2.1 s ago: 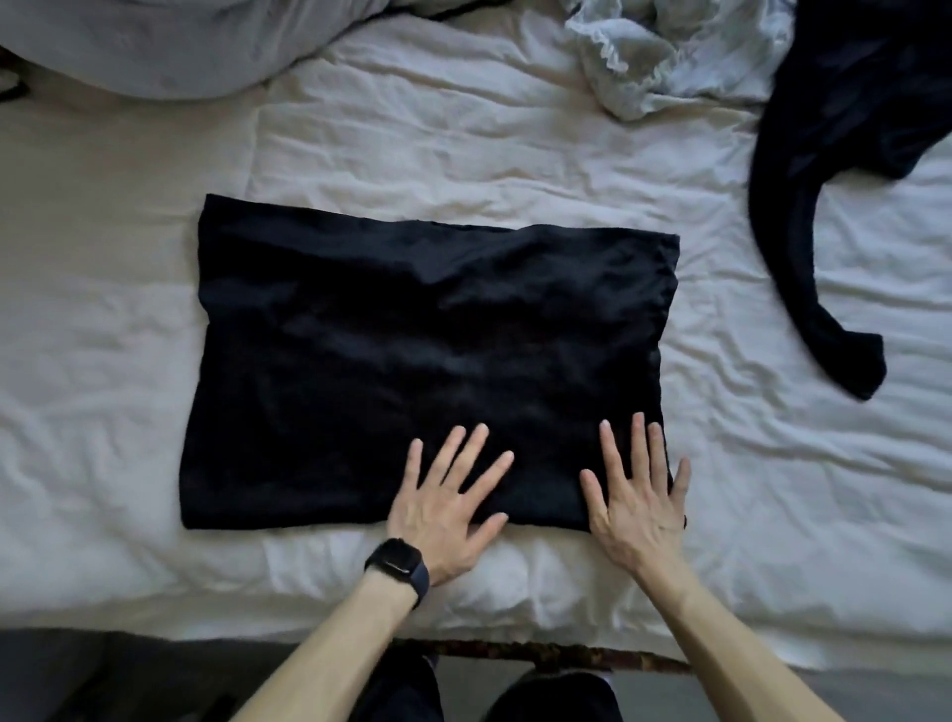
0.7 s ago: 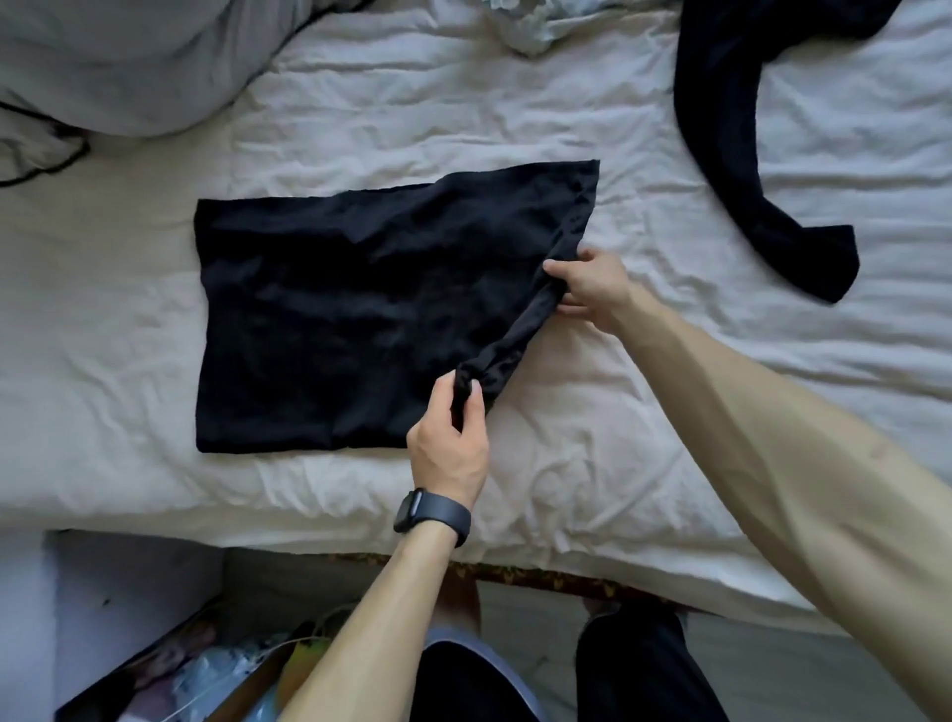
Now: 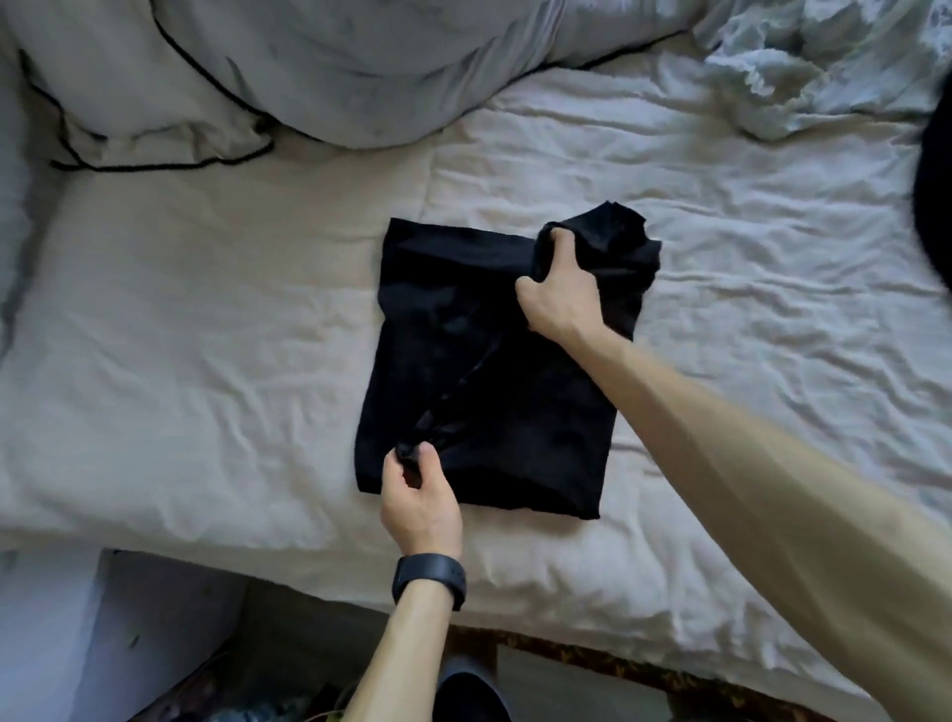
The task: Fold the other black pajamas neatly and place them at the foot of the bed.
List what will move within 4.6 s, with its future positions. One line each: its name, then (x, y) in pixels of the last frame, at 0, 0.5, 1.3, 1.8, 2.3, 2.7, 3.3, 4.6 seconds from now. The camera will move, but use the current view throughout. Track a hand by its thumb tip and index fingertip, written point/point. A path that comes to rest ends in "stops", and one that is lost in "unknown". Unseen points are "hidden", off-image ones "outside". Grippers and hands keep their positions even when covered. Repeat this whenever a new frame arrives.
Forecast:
black satin pajamas: (498, 372) (473, 377) (468, 369) (466, 363) (466, 366) (466, 387) (430, 602) (460, 484)
left hand: (420, 442)/(415, 440) (356, 464)/(349, 468) (410, 252)/(386, 240) (382, 395)/(352, 408) (379, 466)/(380, 458) (364, 492)/(357, 480) outside/(307, 695) (389, 399)/(365, 382)
right hand: (532, 282)/(549, 236) (383, 314)/(393, 266) (526, 442)/(554, 448) (533, 462)/(550, 483) (544, 482)/(544, 486) (553, 506)/(550, 515) outside (546, 432)/(585, 435)

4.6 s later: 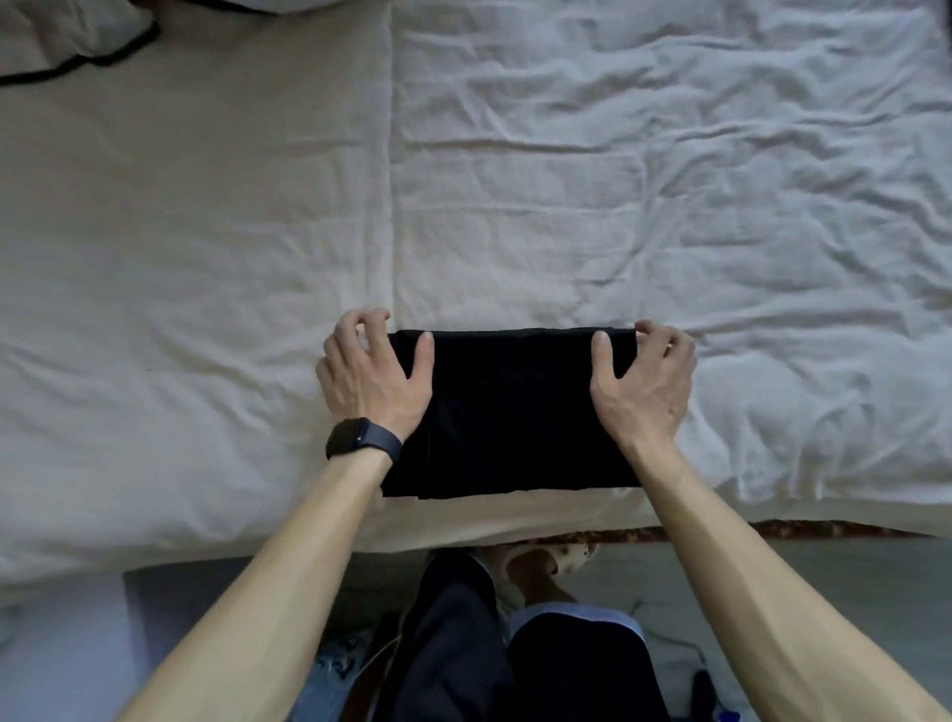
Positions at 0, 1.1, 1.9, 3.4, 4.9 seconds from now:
black satin pajamas: (515, 411) (513, 411) (605, 405) hidden hidden
left hand: (421, 339)/(384, 326) (416, 368)/(408, 383) (478, 357)/(469, 340) unknown
right hand: (601, 337)/(638, 331) (604, 362)/(608, 366) (773, 392)/(774, 377) unknown

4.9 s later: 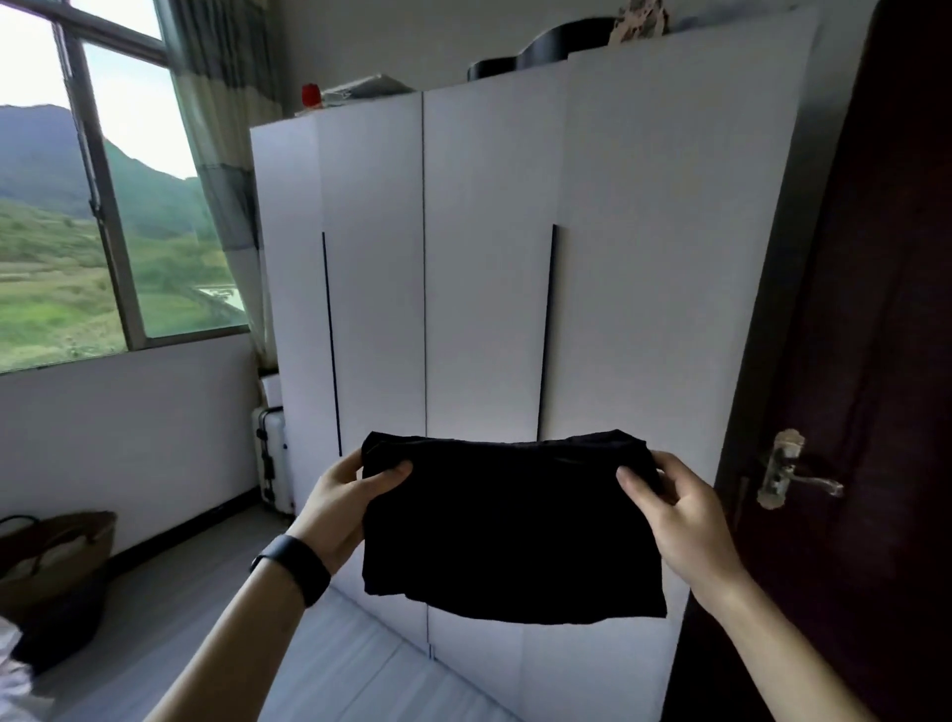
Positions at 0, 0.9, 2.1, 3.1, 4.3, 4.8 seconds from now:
black satin pajamas: (513, 527) (255, 655) outside outside outside outside
left hand: (408, 469)/(412, 452) outside outside outside outside outside
right hand: (621, 467)/(619, 459) (287, 564)/(278, 560) outside outside outside outside

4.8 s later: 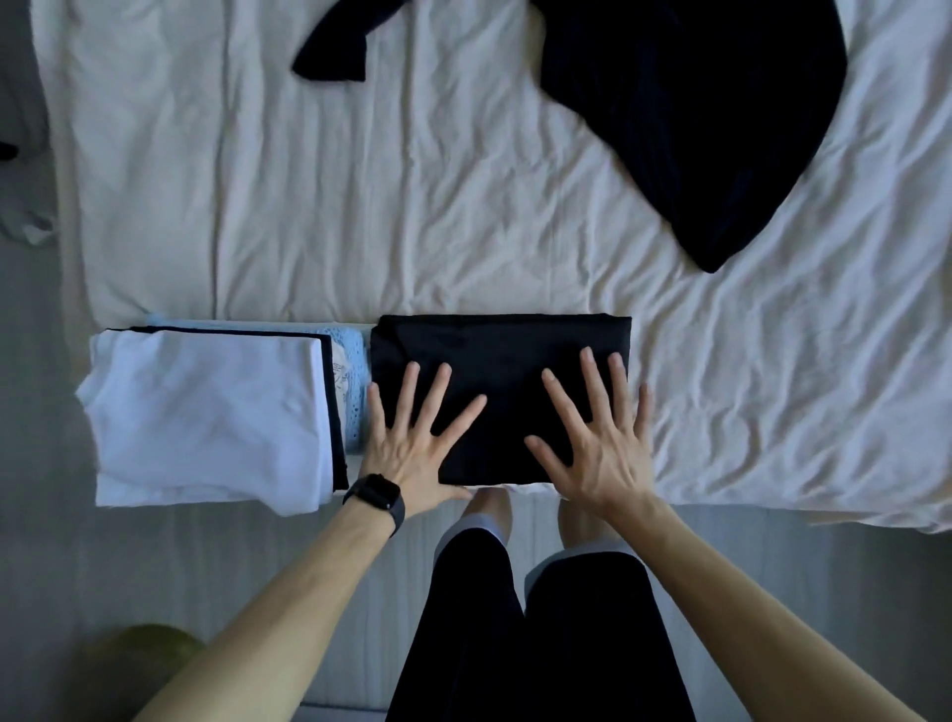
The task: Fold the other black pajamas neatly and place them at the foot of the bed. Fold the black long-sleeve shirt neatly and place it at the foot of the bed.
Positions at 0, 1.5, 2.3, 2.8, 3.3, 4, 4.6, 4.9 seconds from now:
black long-sleeve shirt: (692, 104) (692, 104) (692, 104) (692, 104) (692, 104) (692, 104) (692, 104) (641, 4)
left hand: (472, 492)/(471, 389) (338, 511)/(371, 437) unknown
right hand: (535, 431)/(557, 369) outside/(643, 688) unknown

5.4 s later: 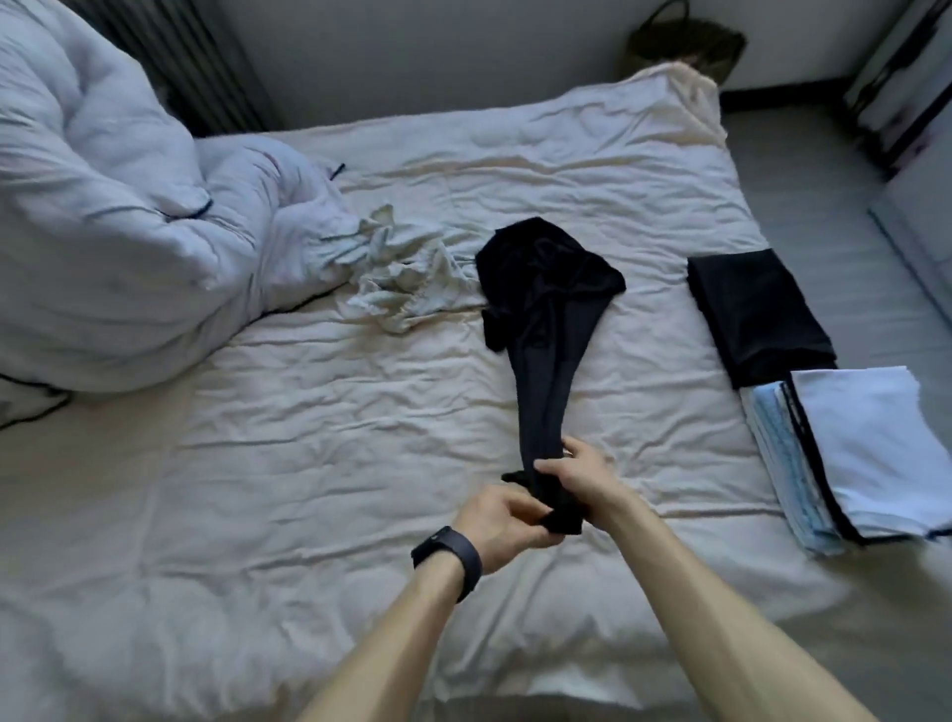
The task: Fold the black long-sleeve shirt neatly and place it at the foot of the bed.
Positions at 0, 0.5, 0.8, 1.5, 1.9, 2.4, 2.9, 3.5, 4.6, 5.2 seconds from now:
black long-sleeve shirt: (544, 305) (618, 577) (589, 666) (280, 596) (261, 458) (143, 369) (44, 363) (109, 394) (92, 544) (24, 489)
left hand: (559, 538)/(560, 526) (579, 569)/(572, 493) (585, 635)/(578, 658) outside outside unknown
right hand: (536, 470)/(533, 454) outside outside unknown

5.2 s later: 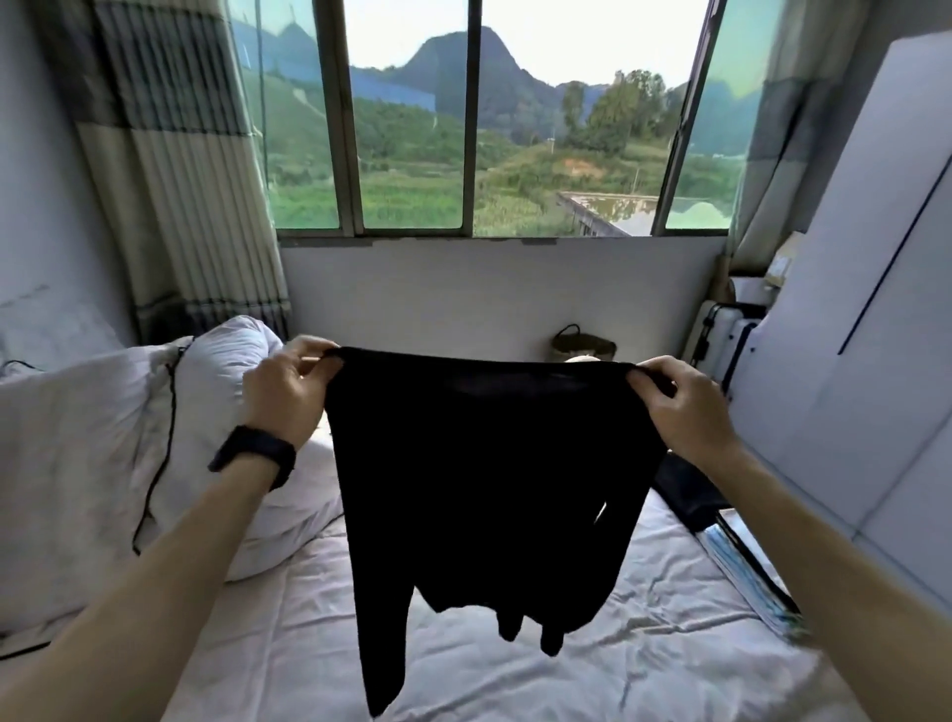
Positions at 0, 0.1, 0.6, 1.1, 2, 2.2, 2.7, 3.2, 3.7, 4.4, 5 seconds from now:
black long-sleeve shirt: (491, 491) (488, 491) (493, 547) (526, 627) outside outside (446, 615) (459, 660) (467, 664) (474, 690) (472, 684)
left hand: (340, 358)/(344, 353) (321, 361)/(327, 352) (348, 405)/(333, 395) (415, 533)/(364, 493) (360, 706)/(339, 673) (340, 605)/(326, 589) (357, 475)/(344, 474) outside outside outside outside/(451, 702)
right hand: (630, 374)/(630, 374) (614, 389)/(625, 394) (658, 414)/(654, 428) (727, 460)/(708, 448) (784, 631)/(766, 616) (726, 572)/(718, 564) (539, 482)/(543, 472) outside outside outside outside/(513, 693)

